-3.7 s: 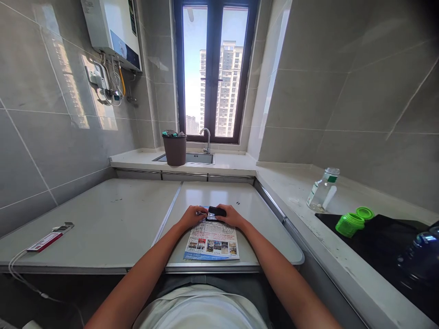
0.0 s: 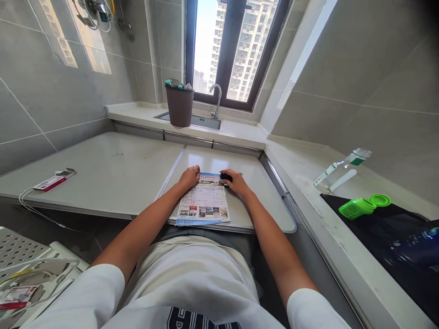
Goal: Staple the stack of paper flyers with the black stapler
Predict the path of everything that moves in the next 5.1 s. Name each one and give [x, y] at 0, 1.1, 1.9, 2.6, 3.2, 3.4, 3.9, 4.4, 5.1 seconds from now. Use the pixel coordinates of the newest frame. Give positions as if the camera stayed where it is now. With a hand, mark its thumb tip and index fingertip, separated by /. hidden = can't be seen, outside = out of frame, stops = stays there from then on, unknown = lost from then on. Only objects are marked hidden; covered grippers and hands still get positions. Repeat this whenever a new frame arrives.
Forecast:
black stapler: [226, 179] [220, 178] [222, 178] [233, 175] [206, 183] [214, 185] [241, 189] stops
stack of printed paper flyers: [204, 199] [204, 200] [203, 201] [204, 200] [202, 200] [210, 201] [236, 203] stops
left hand: [198, 174]/[200, 174] [199, 176]/[202, 175] [198, 175]/[201, 173] [197, 176]/[198, 172] [190, 168]/[194, 166] [190, 168]/[193, 165] [189, 175]/[192, 171] stops
right hand: [223, 180]/[219, 173] [220, 178]/[214, 173] [219, 179]/[213, 176] [233, 177]/[234, 177] [207, 187]/[209, 185] [217, 189]/[218, 185] [242, 192]/[243, 192] [247, 170]/[252, 177] [246, 173]/[251, 179]

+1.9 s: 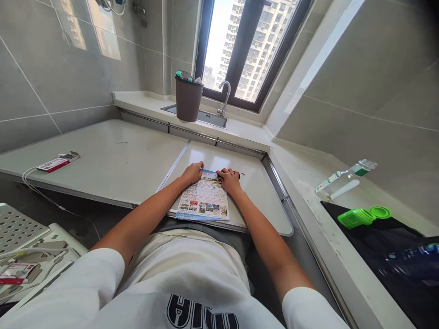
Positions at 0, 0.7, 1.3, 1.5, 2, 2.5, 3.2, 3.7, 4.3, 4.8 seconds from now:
black stapler: [225, 175] [236, 173] [209, 179] [217, 181] [243, 188] [244, 188] [244, 188] [244, 188] [244, 188] [198, 175]
stack of printed paper flyers: [204, 196] [205, 195] [204, 195] [212, 196] [238, 201] [238, 200] [238, 200] [238, 200] [238, 200] [190, 187]
left hand: [201, 170]/[204, 168] [200, 171]/[201, 167] [193, 163]/[197, 161] [193, 163]/[196, 160] [192, 169]/[194, 166] [192, 170]/[194, 166] [192, 170]/[193, 166] [192, 170]/[193, 166] [188, 170]/[192, 165] [172, 160]/[176, 160]
right hand: [222, 176]/[215, 173] [235, 176]/[236, 175] [209, 183]/[210, 181] [218, 186]/[219, 182] [243, 191]/[244, 191] [250, 170]/[254, 177] [249, 173]/[252, 179] [248, 173]/[248, 176] [231, 175]/[230, 171] [194, 167]/[196, 162]

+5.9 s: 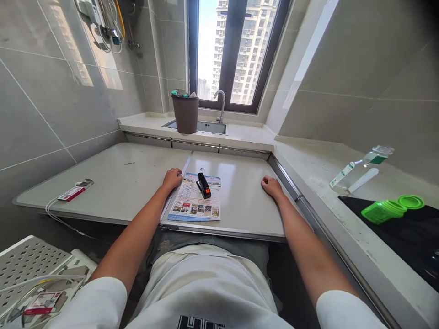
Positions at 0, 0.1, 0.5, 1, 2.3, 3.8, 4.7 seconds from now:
black stapler: [204, 186] [204, 186] [204, 186] [204, 186] [229, 181] [224, 184] [225, 184]
stack of printed paper flyers: [196, 197] [196, 197] [196, 197] [196, 197] [227, 201] stops
left hand: [179, 177]/[182, 173] [179, 177]/[181, 173] [179, 176]/[182, 174] [179, 177]/[181, 173] [213, 188]/[215, 185] stops
right hand: [262, 182]/[261, 183] [263, 182]/[262, 183] [263, 182]/[261, 184] [259, 179]/[256, 181] [229, 183]/[229, 179] [229, 182]/[232, 184] [228, 182]/[236, 187]

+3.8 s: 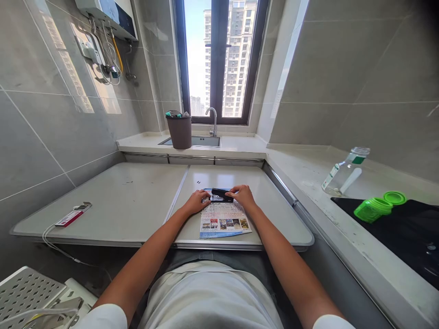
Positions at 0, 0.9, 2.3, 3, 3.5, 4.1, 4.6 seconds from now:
left hand: [210, 202]/[211, 199] [210, 202]/[210, 199] [210, 192]/[208, 191] [210, 189]/[209, 193] [210, 189]/[209, 194] [206, 187]/[205, 193] [206, 188]/[206, 192]
right hand: [225, 193]/[228, 194] [224, 193]/[233, 197] [222, 195]/[221, 190] [224, 196]/[214, 192] [225, 194]/[215, 193] [225, 192]/[226, 188] [222, 199]/[224, 196]

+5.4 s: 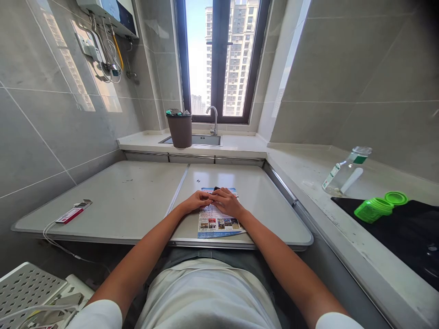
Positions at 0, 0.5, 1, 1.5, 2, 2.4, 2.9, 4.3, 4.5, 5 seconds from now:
left hand: [214, 201]/[215, 204] [205, 185]/[207, 193] [205, 186]/[202, 189] [201, 185]/[204, 183] [198, 190]/[201, 192] [204, 190]/[209, 192] [207, 191]/[210, 189] [212, 195]/[214, 194] [212, 194]/[214, 193] [214, 200]/[214, 194]
right hand: [211, 202]/[208, 199] [242, 182]/[240, 180] [250, 190]/[249, 188] [252, 188]/[250, 187] [235, 181]/[234, 184] [221, 198]/[219, 191] [221, 197]/[219, 190] [221, 198]/[219, 190] [222, 196]/[221, 188] [221, 201]/[220, 193]

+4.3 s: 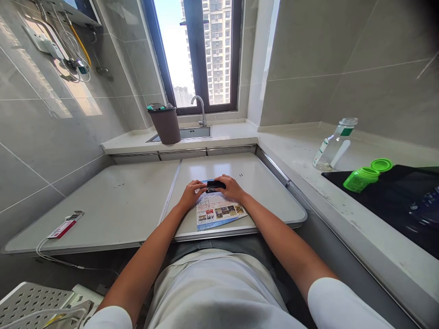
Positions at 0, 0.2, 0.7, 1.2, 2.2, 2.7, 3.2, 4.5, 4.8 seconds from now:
black stapler: [215, 186] [217, 185] [218, 188] [220, 181] [234, 177] stops
right hand: [216, 189]/[213, 182] [216, 188]/[214, 180] [216, 193]/[214, 185] [216, 183]/[217, 176] [237, 181]/[230, 174] [239, 180]/[229, 172] [239, 181]/[229, 174] [235, 182]/[228, 177] [233, 181]/[228, 177]

